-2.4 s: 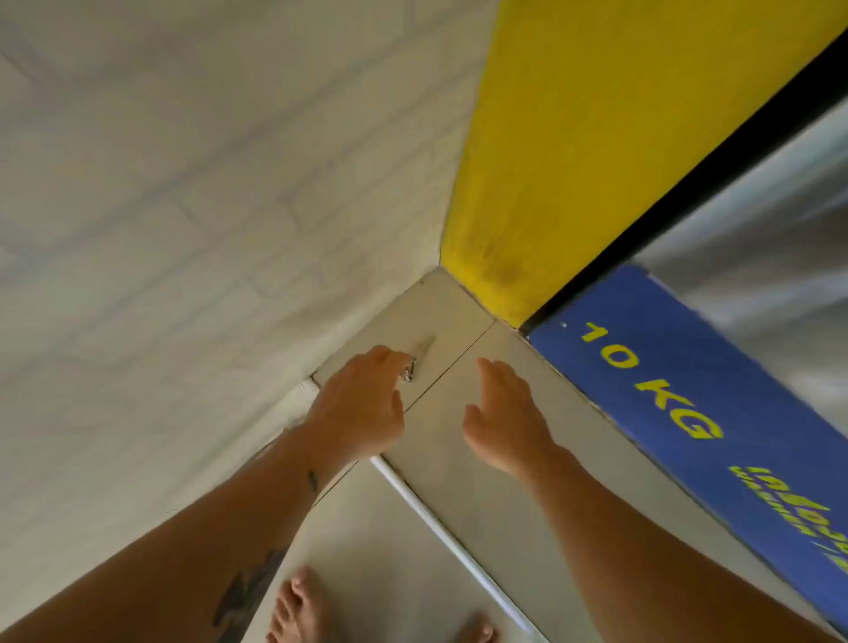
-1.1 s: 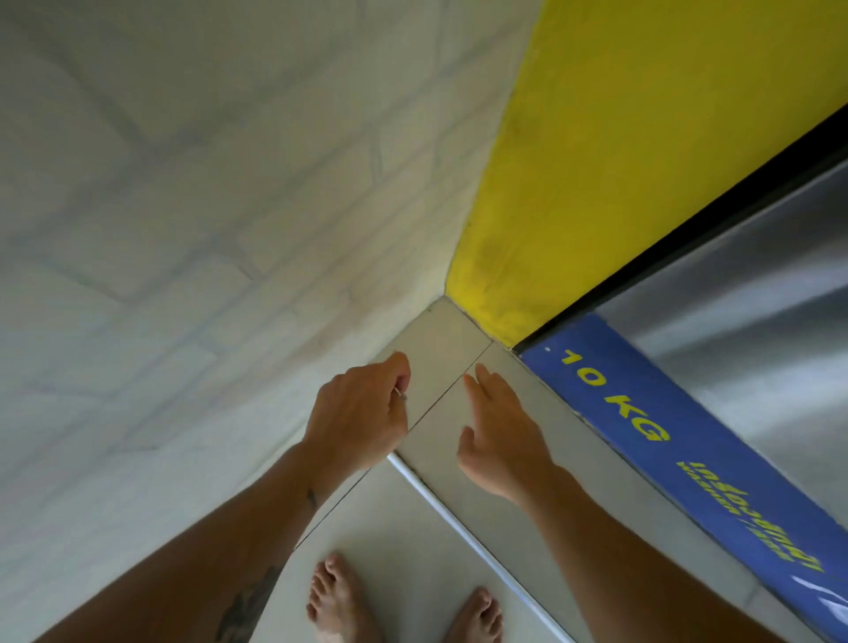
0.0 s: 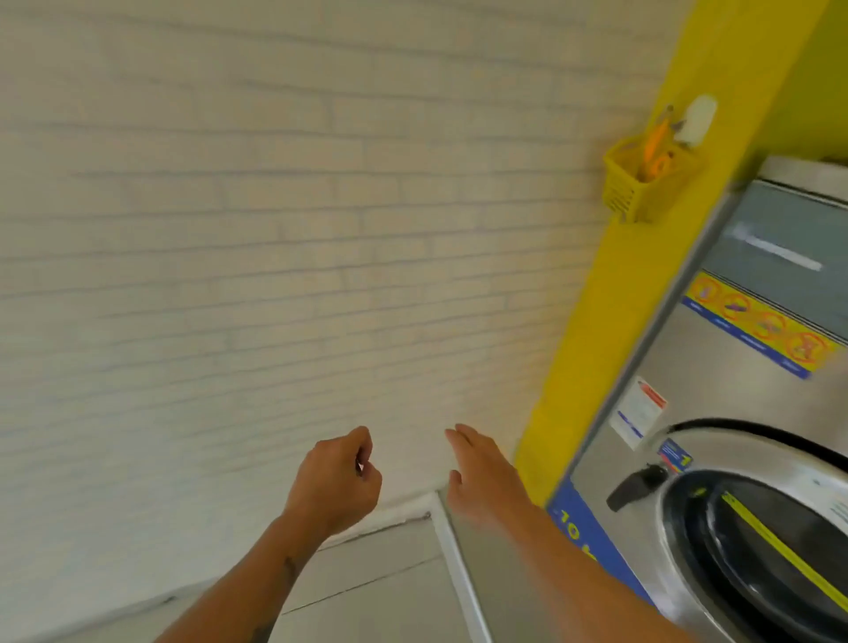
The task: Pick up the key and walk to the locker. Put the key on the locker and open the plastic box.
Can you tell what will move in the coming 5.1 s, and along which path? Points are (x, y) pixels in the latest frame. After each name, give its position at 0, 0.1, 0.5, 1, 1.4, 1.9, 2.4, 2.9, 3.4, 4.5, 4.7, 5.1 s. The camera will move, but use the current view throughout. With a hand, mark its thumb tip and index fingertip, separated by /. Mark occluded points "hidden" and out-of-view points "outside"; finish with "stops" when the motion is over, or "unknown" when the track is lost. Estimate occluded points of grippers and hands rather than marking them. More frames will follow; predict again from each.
small bunch of metal keys: (359, 467) (310, 480) outside hidden hidden hidden hidden hidden hidden hidden hidden hidden
left hand: (365, 470)/(361, 470) (302, 494)/(300, 493) outside unknown
right hand: (456, 467)/(450, 424) (405, 474)/(399, 426) outside unknown

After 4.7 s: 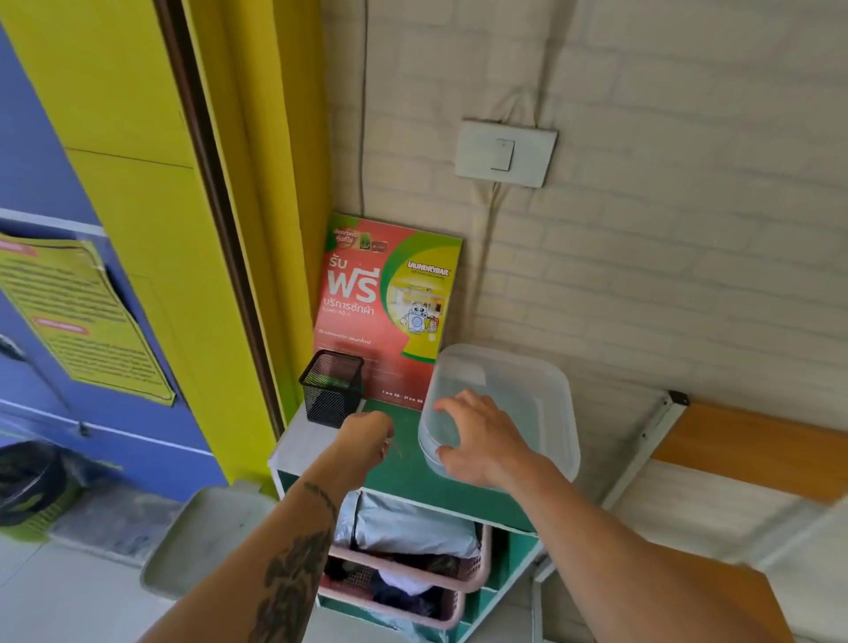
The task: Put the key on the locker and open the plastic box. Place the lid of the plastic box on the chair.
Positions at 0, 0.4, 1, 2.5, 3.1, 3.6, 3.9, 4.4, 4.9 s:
clear plastic box lid: (502, 407) (502, 407) (502, 407) (501, 404) (502, 401) (613, 427) (728, 525) (699, 614) (649, 623)
left hand: (383, 436)/(387, 429) (378, 447)/(394, 428) (416, 443)/(425, 429) (437, 391)/(444, 373) (454, 383)/(446, 365) (580, 418)/(560, 365) (719, 522)/(693, 460) (701, 608)/(683, 559) (639, 616)/(628, 579)
right hand: (440, 447)/(437, 403) (441, 456)/(441, 408) (445, 463)/(457, 419) (459, 436)/(467, 408) (549, 415)/(574, 396) (701, 462)/(732, 428) outside outside/(803, 629) outside/(723, 616)

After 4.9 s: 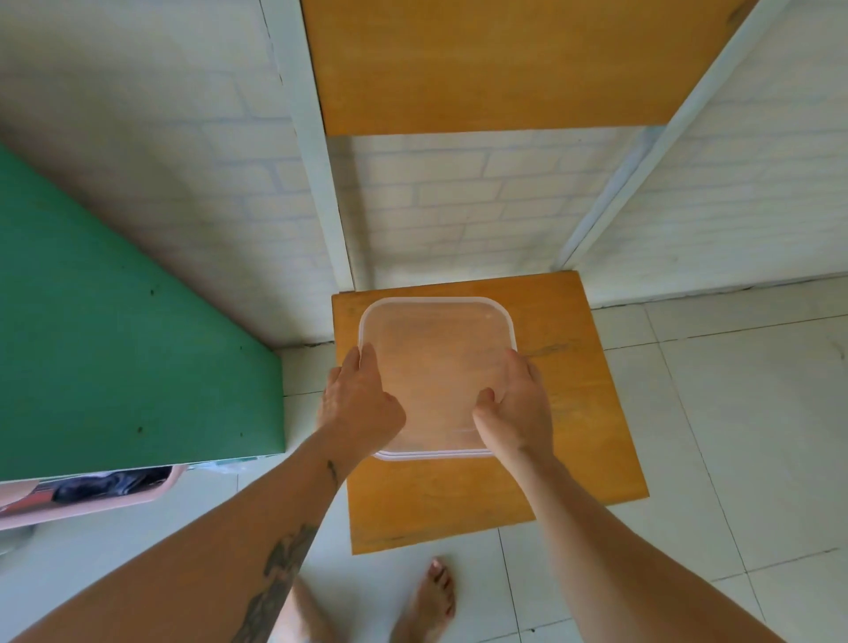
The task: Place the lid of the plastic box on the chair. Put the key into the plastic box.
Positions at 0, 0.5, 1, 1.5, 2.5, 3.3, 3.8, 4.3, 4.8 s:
left hand: (383, 398)/(376, 351) (366, 380)/(374, 332) (137, 362)/(256, 309) unknown
right hand: (486, 390)/(500, 350) (498, 386)/(504, 346) (529, 322)/(539, 191) unknown

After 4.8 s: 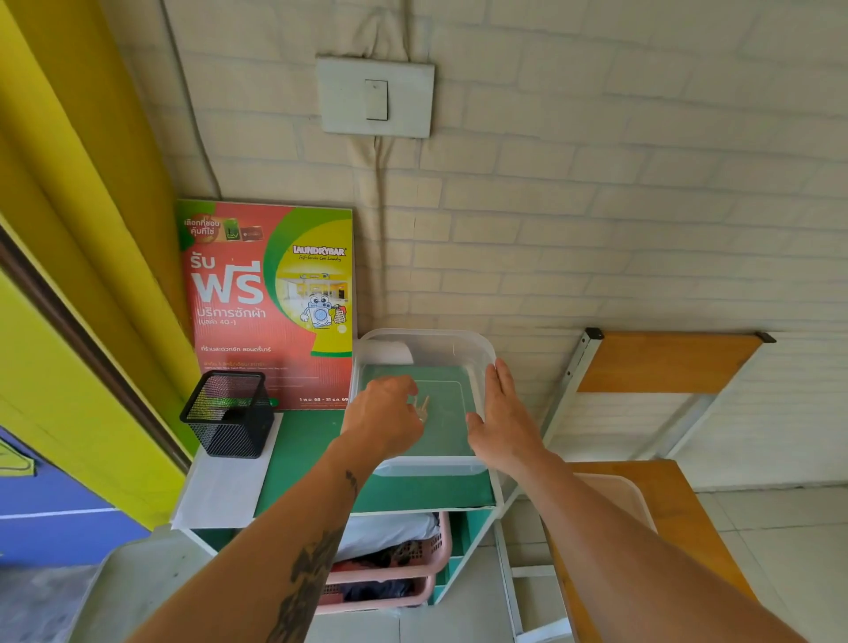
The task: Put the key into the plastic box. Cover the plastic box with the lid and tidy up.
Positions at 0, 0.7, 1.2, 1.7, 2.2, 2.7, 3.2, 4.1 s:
clear plastic box lid: (613, 508) (613, 508) (613, 508) (606, 527) (597, 530) (632, 488) (651, 392) (435, 379)
left hand: (410, 405)/(416, 387) (497, 407)/(518, 401) (622, 497)/(623, 484) (590, 529)/(575, 505) (588, 552)/(570, 517) (624, 490)/(612, 458) (655, 411)/(637, 362) (402, 397)/(385, 354)
right hand: (467, 411)/(492, 360) (598, 437)/(601, 407) (712, 512)/(700, 487) (659, 531)/(655, 506) (638, 540)/(639, 522) (698, 498)/(698, 481) (751, 404)/(753, 377) (497, 388)/(514, 354)

